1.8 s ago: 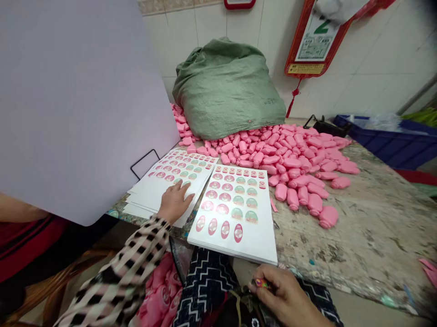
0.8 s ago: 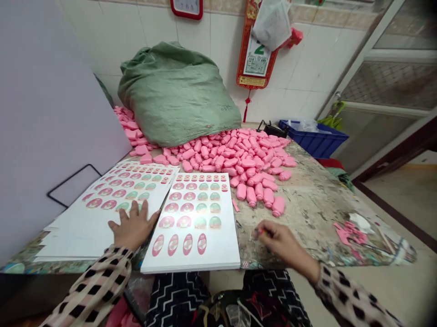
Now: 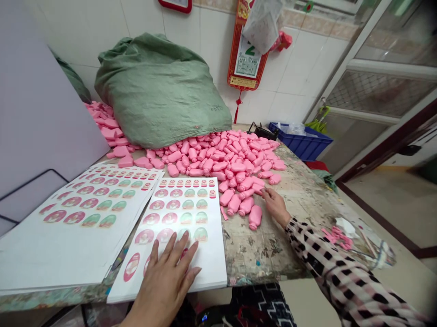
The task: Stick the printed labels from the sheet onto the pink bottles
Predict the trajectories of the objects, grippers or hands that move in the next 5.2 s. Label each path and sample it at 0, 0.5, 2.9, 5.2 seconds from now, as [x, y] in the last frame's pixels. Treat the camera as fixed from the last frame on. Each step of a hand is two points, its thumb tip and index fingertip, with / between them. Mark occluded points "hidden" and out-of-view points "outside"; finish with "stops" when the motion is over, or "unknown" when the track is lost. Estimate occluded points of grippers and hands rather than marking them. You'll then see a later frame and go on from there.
sheet of printed labels: [175, 232] [175, 232] [178, 223] [178, 223]
heap of pink plastic bottles: [238, 169] [238, 167] [237, 185] [233, 187]
left hand: [195, 272]/[199, 245] [204, 273]/[209, 244] unknown
right hand: [263, 189]/[260, 195] [270, 190]/[265, 192] [260, 160]/[256, 160] [255, 146]/[250, 147]

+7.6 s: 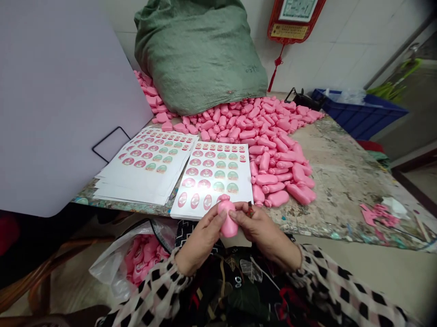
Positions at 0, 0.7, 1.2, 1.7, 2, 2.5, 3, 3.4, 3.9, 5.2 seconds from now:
pink plastic bottle: [227, 218] [206, 208] [212, 207] [212, 208] [212, 208] [212, 208] [212, 208] [211, 208] [212, 208] [219, 234]
left hand: [223, 211]/[231, 200] [210, 207]/[210, 210] [214, 213]/[216, 201] [213, 215]/[218, 200] [213, 216]/[218, 198] [214, 215]/[217, 198] [215, 216]/[217, 200] [216, 215]/[217, 199] [216, 214]/[216, 199] [220, 235]/[227, 214]
right hand: [232, 211]/[227, 211] [231, 197]/[230, 198] [228, 197]/[230, 198] [228, 198]/[229, 200] [230, 200]/[230, 202] [228, 196]/[229, 200] [229, 204]/[229, 207] [228, 206]/[229, 209] [228, 205]/[229, 209] [223, 200]/[228, 203]

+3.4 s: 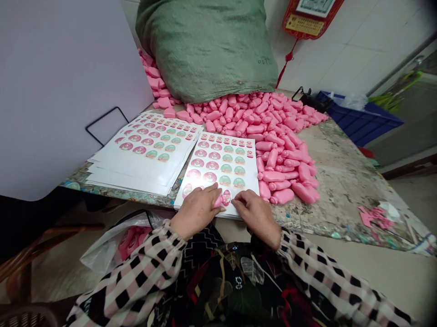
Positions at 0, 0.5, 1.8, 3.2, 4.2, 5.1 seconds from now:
pink plastic bottle: [218, 202] [218, 202] [226, 229] [225, 204] [227, 206] [208, 224]
left hand: [223, 210]/[223, 193] [223, 208]/[223, 193] [226, 229]/[235, 209] [221, 184]/[236, 186] [237, 200]/[236, 194] [213, 208]/[215, 208]
right hand: [236, 201]/[236, 204] [235, 200]/[236, 204] [231, 194]/[236, 198] [235, 202]/[242, 204] [237, 207]/[237, 210] [250, 196]/[250, 196]

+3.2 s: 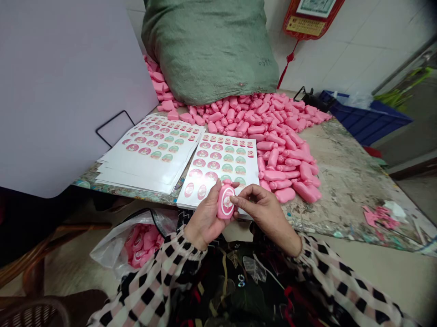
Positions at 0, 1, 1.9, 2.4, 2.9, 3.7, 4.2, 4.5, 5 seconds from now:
pink plastic bottle: [225, 201] [227, 203] [209, 219] [132, 240] hidden hidden hidden hidden hidden
pink plastic bottle: hidden hidden hidden [267, 184] [218, 215] [202, 204] stops
left hand: [221, 182]/[236, 184] [237, 197]/[236, 192] [214, 204]/[216, 204] [150, 241]/[138, 231] [202, 209]/[207, 196] [210, 205]/[210, 196] [210, 206]/[208, 199] [210, 206]/[208, 197] [210, 207]/[207, 193]
right hand: [234, 198]/[241, 201] [237, 204]/[237, 207] [250, 194]/[250, 194] [268, 181]/[265, 175] [224, 206]/[223, 193] [224, 187]/[226, 188] [222, 187]/[225, 189] [223, 189]/[225, 191] [223, 198]/[223, 201]

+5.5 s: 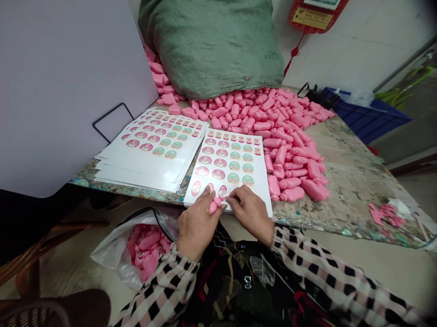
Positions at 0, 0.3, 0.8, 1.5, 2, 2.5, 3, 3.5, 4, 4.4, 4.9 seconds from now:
pink plastic bottle: [214, 206] [214, 206] [215, 207] [214, 206] [215, 206] [214, 207] [202, 218] [226, 204] [229, 204] [230, 203] [226, 202]
left hand: [219, 205]/[217, 193] [220, 206]/[219, 192] [219, 206]/[218, 193] [219, 206]/[218, 193] [220, 206]/[217, 193] [219, 206]/[217, 191] [217, 214]/[209, 196] [222, 183]/[237, 186] [225, 182]/[240, 185] [223, 181]/[241, 185] [232, 190]/[235, 189]
right hand: [231, 198]/[231, 201] [232, 195]/[232, 198] [233, 185]/[232, 187] [230, 189]/[232, 194] [226, 190]/[232, 193] [225, 186]/[231, 188] [234, 186]/[239, 188] [235, 200]/[246, 202] [237, 202]/[243, 205] [239, 200]/[244, 204] [251, 192]/[255, 195]

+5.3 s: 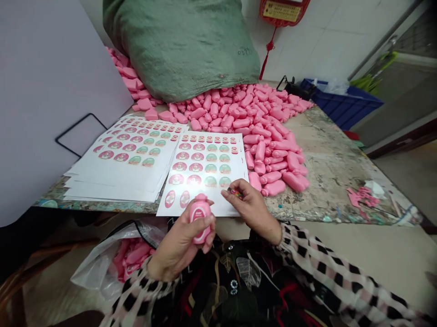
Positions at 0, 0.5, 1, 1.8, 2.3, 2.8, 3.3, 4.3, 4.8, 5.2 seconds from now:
pink plastic bottle: hidden [296, 186] [222, 212] [188, 227] [186, 224] [190, 227] [192, 225] stops
left hand: [214, 214]/[211, 205] [128, 254]/[115, 245] [203, 222]/[206, 205] [188, 228]/[191, 208] [187, 225]/[192, 204] [188, 226]/[195, 206] stops
right hand: [225, 194]/[229, 197] [292, 187]/[298, 183] [229, 215]/[230, 213] [194, 188]/[197, 189] [196, 186]/[201, 188] [195, 187]/[200, 189] [196, 192]/[198, 193] [192, 200]/[194, 202] [194, 197]/[197, 199] [196, 189]/[198, 192]

